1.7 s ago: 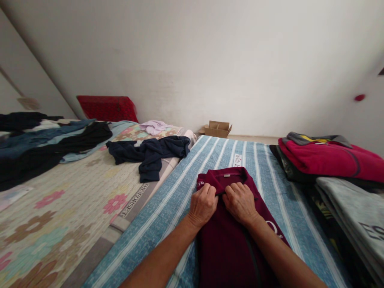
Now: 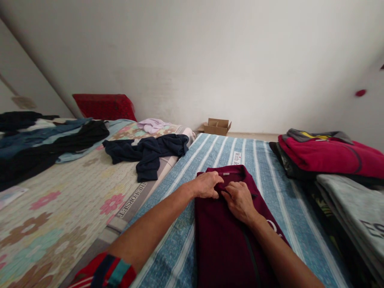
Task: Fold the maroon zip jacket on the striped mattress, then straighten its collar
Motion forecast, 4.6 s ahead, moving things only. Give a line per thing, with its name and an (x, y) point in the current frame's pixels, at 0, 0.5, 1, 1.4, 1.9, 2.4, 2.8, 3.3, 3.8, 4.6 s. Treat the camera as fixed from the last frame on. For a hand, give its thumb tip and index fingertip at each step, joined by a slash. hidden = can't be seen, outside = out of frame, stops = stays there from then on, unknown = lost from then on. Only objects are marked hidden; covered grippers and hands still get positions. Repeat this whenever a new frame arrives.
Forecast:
left hand: (218, 198)/(221, 189) (218, 193)/(221, 191) (218, 192)/(220, 192) (220, 195)/(222, 188) (215, 198)/(220, 179) (214, 197)/(218, 178) (216, 192)/(224, 183) (218, 190)/(220, 189) (217, 190)/(219, 190) (206, 199)/(210, 192)

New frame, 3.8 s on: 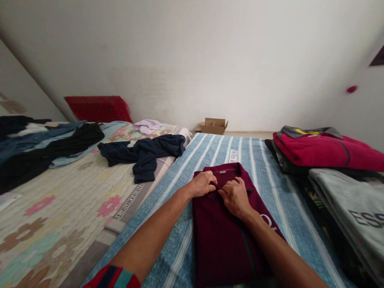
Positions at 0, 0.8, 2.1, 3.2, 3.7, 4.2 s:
left hand: (214, 188)/(216, 189) (203, 198)/(206, 191) (204, 182)/(206, 180) (216, 192)/(222, 193) (233, 192)/(227, 194) (231, 189)/(228, 191)
right hand: (220, 189)/(223, 196) (219, 189)/(221, 194) (219, 189)/(223, 196) (244, 190)/(241, 192) (242, 188)/(240, 194) (241, 187)/(234, 183)

